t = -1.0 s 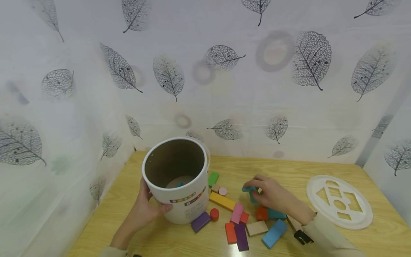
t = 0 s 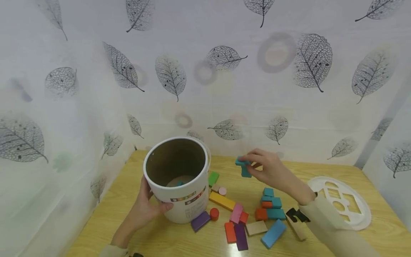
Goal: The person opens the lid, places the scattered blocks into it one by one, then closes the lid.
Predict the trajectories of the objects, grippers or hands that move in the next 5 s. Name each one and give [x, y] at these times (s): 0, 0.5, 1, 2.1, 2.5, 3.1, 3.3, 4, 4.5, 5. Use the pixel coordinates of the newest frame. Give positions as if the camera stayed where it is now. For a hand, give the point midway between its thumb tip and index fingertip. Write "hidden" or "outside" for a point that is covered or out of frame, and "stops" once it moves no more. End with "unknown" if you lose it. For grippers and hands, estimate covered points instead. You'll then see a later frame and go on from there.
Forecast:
teal arch block: [244, 166] [221, 147] [195, 145] [183, 162] [183, 178] stops
teal cube block: [268, 192] [268, 192] [268, 192] [268, 192] [268, 192] [268, 192] [268, 192] [268, 189] [268, 189] [265, 178]
right hand: [243, 165] [221, 145] [194, 141] [177, 148] [197, 147] [250, 183] [258, 189] [261, 188] [262, 189] [261, 181]

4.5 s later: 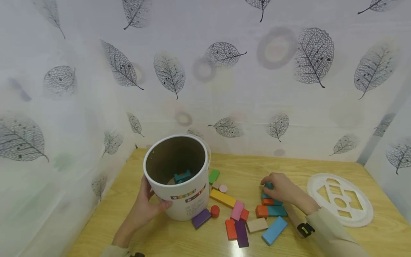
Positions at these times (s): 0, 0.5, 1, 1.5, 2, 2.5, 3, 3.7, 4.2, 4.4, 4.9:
teal cube block: [268, 186] [265, 176] [258, 154] [248, 145] [218, 138] [190, 139] [179, 143] hidden hidden hidden hidden
right hand: [262, 187] [261, 178] [255, 157] [245, 149] [217, 144] [189, 147] [177, 150] [178, 148] [203, 160] [216, 172] [259, 195]

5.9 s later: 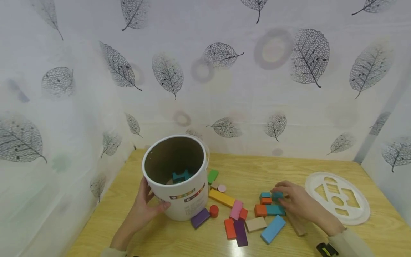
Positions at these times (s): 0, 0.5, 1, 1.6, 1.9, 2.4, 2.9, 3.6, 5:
teal cube block: [277, 195] [278, 196] [272, 185] [248, 168] [236, 161] [214, 157] [196, 153] [176, 148] hidden
right hand: [275, 197] [275, 198] [269, 188] [248, 172] [235, 166] [216, 164] [198, 160] [177, 155] [228, 172]

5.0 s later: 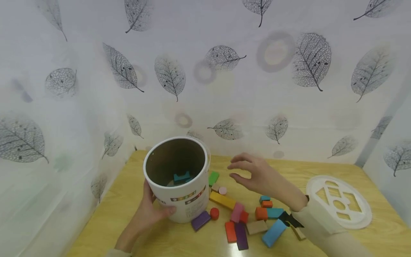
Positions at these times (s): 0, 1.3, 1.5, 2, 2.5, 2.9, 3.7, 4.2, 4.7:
orange-red cube block: [261, 213] [263, 213] [263, 213] [259, 204] [257, 194] [250, 181] [230, 157] [204, 153] [187, 150]
right hand: [229, 175] [259, 221] [259, 220] [256, 208] [251, 201] [245, 187] [226, 164] [201, 161] [183, 158]

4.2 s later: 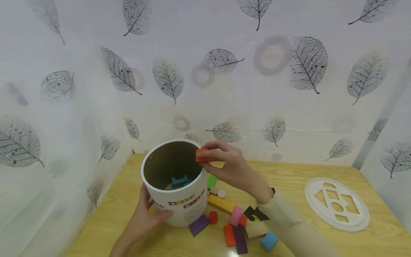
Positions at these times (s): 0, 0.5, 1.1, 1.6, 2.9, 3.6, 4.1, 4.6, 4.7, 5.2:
orange-red cube block: [203, 156] [186, 153] [174, 154] [175, 154] hidden hidden hidden hidden hidden hidden
right hand: [200, 163] [182, 161] [170, 161] [171, 161] [219, 160] [257, 197] [262, 200] [265, 197] stops

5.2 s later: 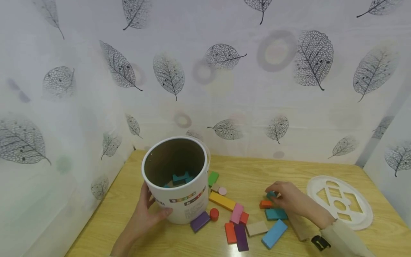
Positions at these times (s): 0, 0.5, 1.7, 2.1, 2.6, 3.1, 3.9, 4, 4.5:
small teal half-round block: [272, 195] [267, 186] [212, 147] [188, 149] [179, 149] [180, 150] hidden hidden hidden
right hand: [267, 196] [264, 188] [213, 150] [190, 153] [178, 152] [178, 153] [217, 157] [228, 163] [257, 199]

